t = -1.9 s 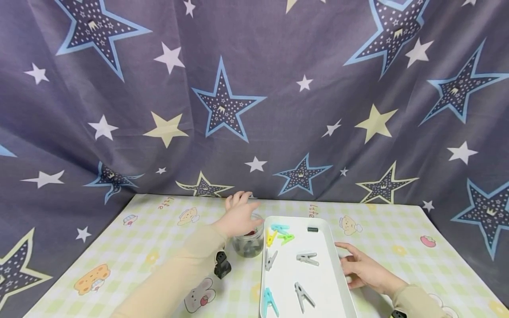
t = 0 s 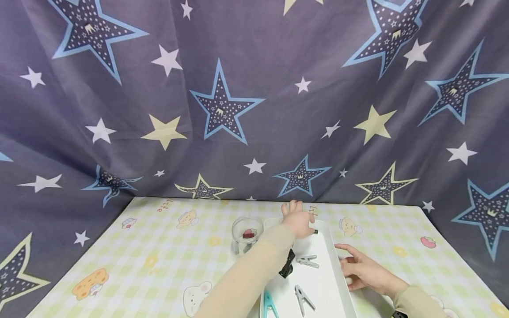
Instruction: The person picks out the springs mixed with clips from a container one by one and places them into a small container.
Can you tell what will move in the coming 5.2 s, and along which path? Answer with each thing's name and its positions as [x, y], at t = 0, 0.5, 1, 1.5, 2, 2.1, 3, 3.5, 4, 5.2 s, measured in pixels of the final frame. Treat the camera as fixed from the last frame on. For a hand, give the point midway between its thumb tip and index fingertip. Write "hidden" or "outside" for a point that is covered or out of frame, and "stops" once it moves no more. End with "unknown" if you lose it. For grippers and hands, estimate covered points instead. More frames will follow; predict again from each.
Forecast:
left hand: [307, 224] [302, 226] [301, 224] [300, 230] [302, 232] [303, 233] [298, 228] [300, 231] [301, 233] [297, 237]

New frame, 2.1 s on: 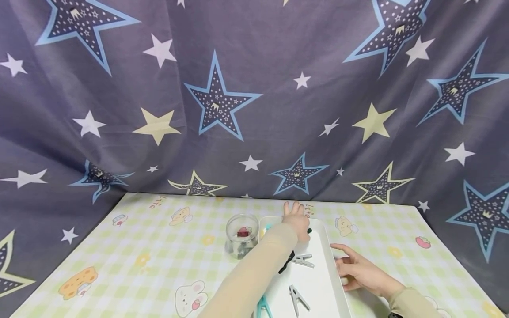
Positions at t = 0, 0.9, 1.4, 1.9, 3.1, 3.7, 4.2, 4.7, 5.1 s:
dark green spring: [309, 231] [306, 232] [310, 231] [311, 232] [307, 237] [279, 225] [255, 216] [237, 222] [238, 224]
left hand: [299, 232] [294, 227] [296, 231] [297, 232] [293, 237] [268, 225] [245, 219] [228, 225] [229, 227]

